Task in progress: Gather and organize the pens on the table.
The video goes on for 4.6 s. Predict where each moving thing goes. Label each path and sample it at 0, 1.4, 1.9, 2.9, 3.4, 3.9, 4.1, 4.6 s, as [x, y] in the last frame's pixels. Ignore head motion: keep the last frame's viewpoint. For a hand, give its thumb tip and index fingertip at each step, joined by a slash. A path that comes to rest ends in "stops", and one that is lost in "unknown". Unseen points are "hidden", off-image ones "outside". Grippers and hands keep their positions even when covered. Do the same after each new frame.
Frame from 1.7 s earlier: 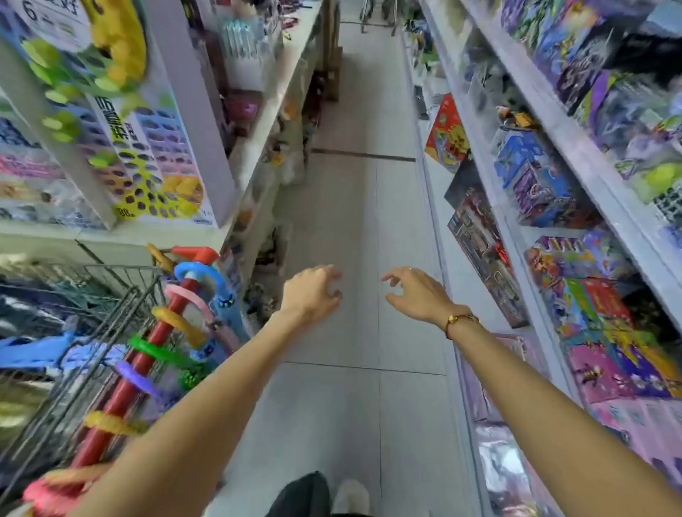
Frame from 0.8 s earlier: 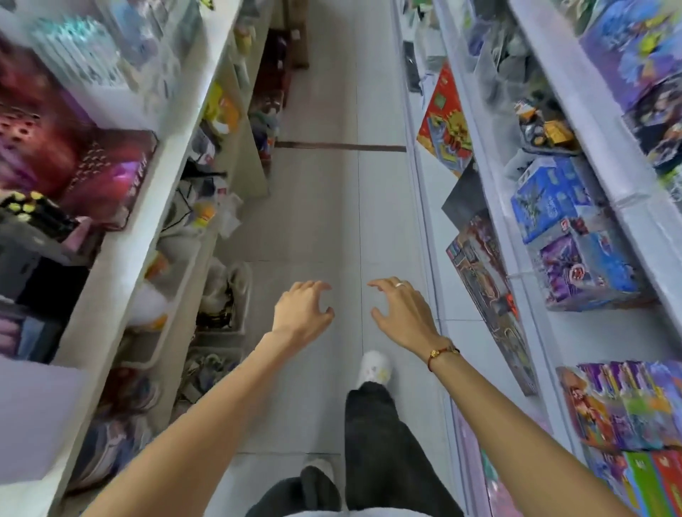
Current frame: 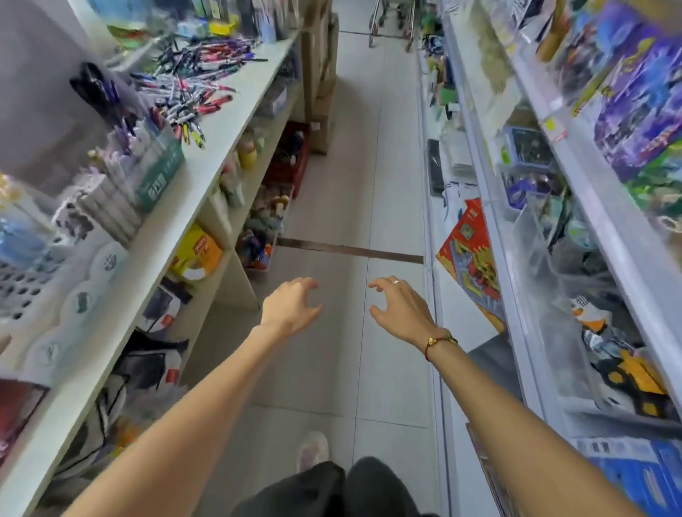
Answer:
pile of assorted pens: [190, 80] [190, 80] [190, 80] [197, 94] [194, 98] [193, 107] [194, 114] [196, 120]
left hand: [320, 303]/[317, 285] [311, 43]/[308, 47] [241, 32]/[239, 35] [179, 44]/[165, 41] [192, 42]/[188, 51] [167, 61]/[156, 60] [170, 63]/[164, 61] [156, 66]/[144, 75]
right hand: [370, 306]/[370, 282] [335, 44]/[331, 43] [271, 17]/[266, 20] [202, 33]/[197, 37] [213, 49]/[205, 48] [171, 42]/[174, 45] [155, 59]/[163, 53] [174, 60]/[167, 62]

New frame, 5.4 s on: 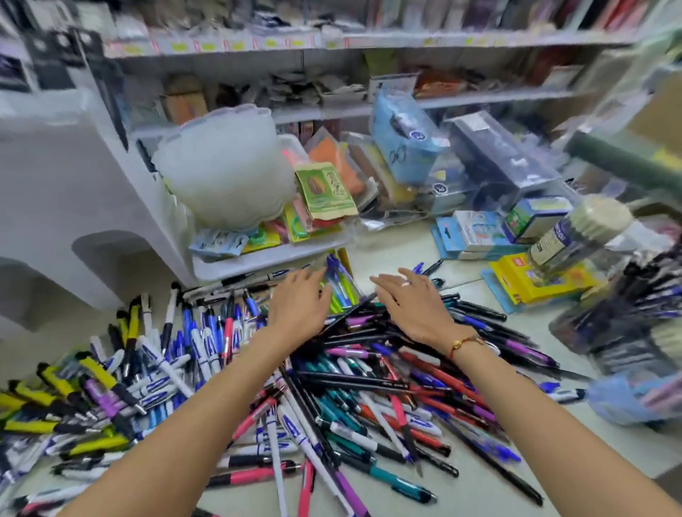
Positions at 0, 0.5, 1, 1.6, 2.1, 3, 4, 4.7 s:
pile of assorted pens: [298, 384] [322, 370] [302, 386] [318, 378] [304, 397] [289, 392] [304, 382] [291, 389]
left hand: [331, 278]/[329, 260] [374, 290]/[372, 275] [352, 311]/[358, 303] [398, 319]/[407, 308] [380, 318]/[385, 313] [408, 337]/[413, 322] [425, 364]/[413, 321] [437, 367]/[449, 343]
right hand: [381, 286]/[372, 274] [432, 306]/[430, 294] [399, 325]/[393, 308] [474, 336]/[484, 319] [439, 351]/[445, 324] [487, 391]/[483, 372] [480, 348]/[500, 330] outside/[501, 499]

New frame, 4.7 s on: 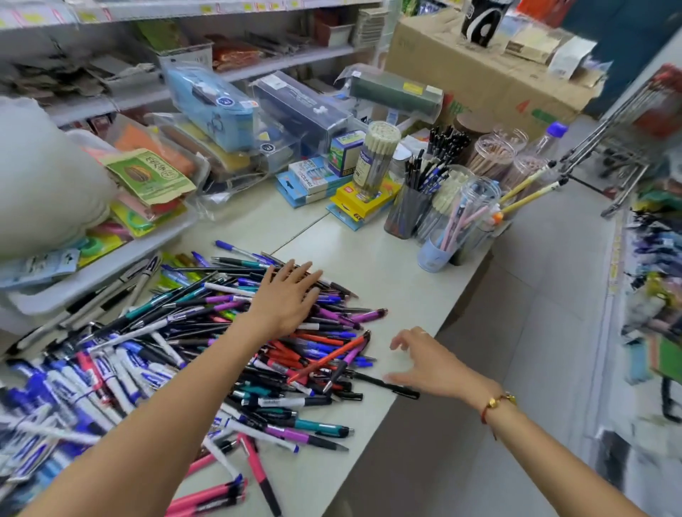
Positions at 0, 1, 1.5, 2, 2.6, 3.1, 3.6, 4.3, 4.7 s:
pile of assorted pens: [197, 362] [126, 441] [139, 408] [153, 408] [166, 425] [189, 402] [186, 404] [162, 428] [161, 429]
left hand: [316, 287]/[320, 267] outside outside outside outside outside [60, 349]/[72, 320] outside outside
right hand: [384, 375]/[389, 350] [31, 444]/[23, 430] outside outside [3, 383]/[9, 337] [50, 387]/[48, 358] [126, 301]/[116, 288] [61, 389]/[48, 369] outside

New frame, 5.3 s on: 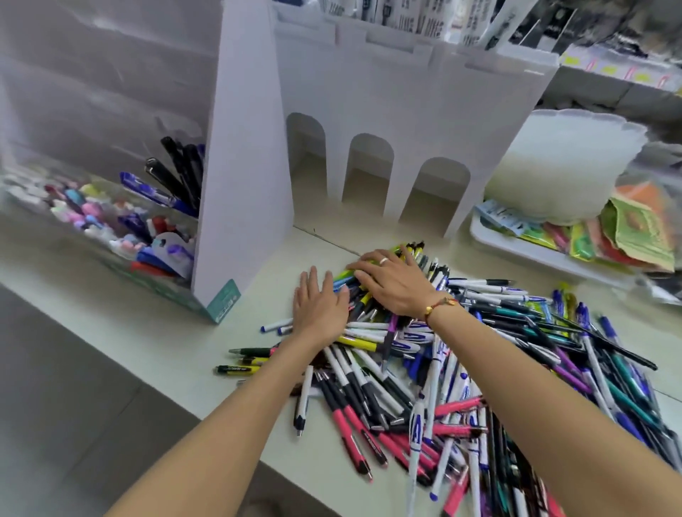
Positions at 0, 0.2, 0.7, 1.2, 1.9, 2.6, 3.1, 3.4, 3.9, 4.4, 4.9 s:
pile of assorted pens: [458, 373] [464, 377] [456, 405] [479, 398] [468, 407] [484, 391] [480, 384] [473, 392] [470, 388] [496, 371] [501, 386]
left hand: [342, 285]/[327, 266] [316, 299]/[316, 276] [291, 314]/[294, 285] [336, 339]/[328, 299] [303, 444]/[304, 340] [391, 463]/[425, 373] [442, 440]/[450, 346] [338, 450]/[357, 349] [341, 421]/[356, 337] [369, 407]/[389, 328] [310, 361]/[310, 314]
right hand: [358, 267]/[348, 262] [355, 277]/[351, 262] [277, 404]/[308, 355] [361, 379]/[356, 340] [465, 473]/[525, 444] [470, 489]/[496, 433] [494, 462]/[520, 392] [532, 510]/[596, 476] [492, 500]/[619, 493] [525, 483]/[618, 426] [363, 403]/[394, 353]

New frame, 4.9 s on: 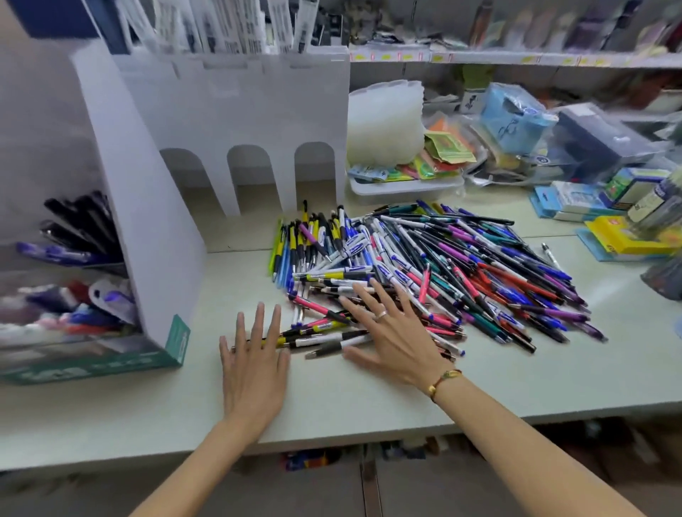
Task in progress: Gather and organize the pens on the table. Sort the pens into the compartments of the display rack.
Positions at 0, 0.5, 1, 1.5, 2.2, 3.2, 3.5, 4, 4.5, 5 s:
pile of assorted pens: [421, 272] [410, 270] [408, 270] [395, 273] [400, 276] [403, 276] [401, 278] [399, 278] [409, 267] [409, 267]
bunch of yellow, purple and blue pens: hidden hidden hidden hidden hidden [292, 237] [292, 242] [284, 238] [289, 221] [318, 219]
white pen with blue clip: hidden hidden hidden hidden hidden hidden hidden hidden [386, 163] [369, 163]
yellow and black pen: hidden hidden hidden hidden hidden [327, 234] [323, 235] [322, 234] [376, 164] [361, 163]
left hand: [284, 341]/[265, 301] [330, 331]/[294, 280] [398, 379]/[402, 317] [481, 331]/[478, 275] [394, 275]/[391, 249] [314, 236]/[268, 236] [307, 242]/[288, 261] [285, 235]/[273, 244] [311, 211]/[308, 228] [343, 207]/[356, 226]
right hand: [342, 345]/[345, 299] [358, 327]/[367, 292] [481, 331]/[487, 303] [539, 289]/[547, 277] [520, 283]/[528, 271] [343, 250]/[353, 231] [339, 252]/[347, 226] [349, 241]/[349, 235] [381, 191]/[377, 200] [354, 198]/[346, 202]

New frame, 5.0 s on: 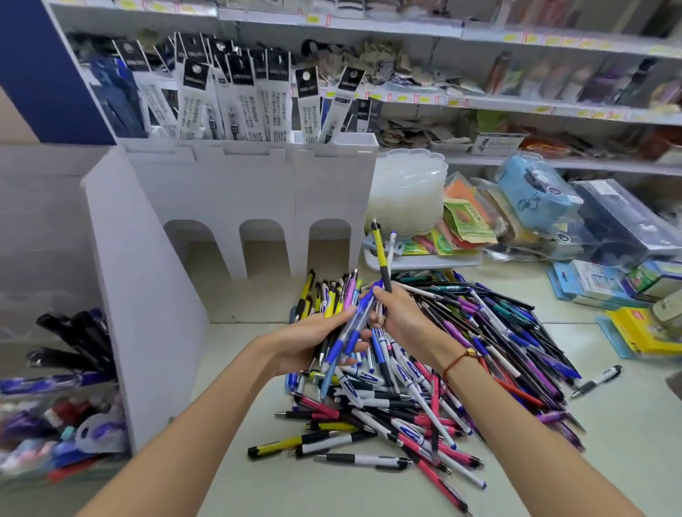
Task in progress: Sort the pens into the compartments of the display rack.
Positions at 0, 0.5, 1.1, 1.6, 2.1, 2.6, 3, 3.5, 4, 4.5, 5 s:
bunch of yellow, purple and blue pens: [332, 320] [335, 317] [210, 322] outside outside outside outside outside outside outside outside
white pen with blue clip: [390, 256] [389, 258] [276, 294] outside outside outside outside outside stops
yellow and black pen: [380, 254] [378, 260] [270, 319] outside outside outside outside outside outside outside outside
left hand: [360, 309]/[373, 330] [362, 326]/[362, 338] [235, 298]/[248, 294] outside outside outside outside outside outside outside outside
right hand: [371, 288]/[363, 293] [381, 293]/[367, 291] [297, 338]/[268, 280] outside outside outside outside outside outside outside outside

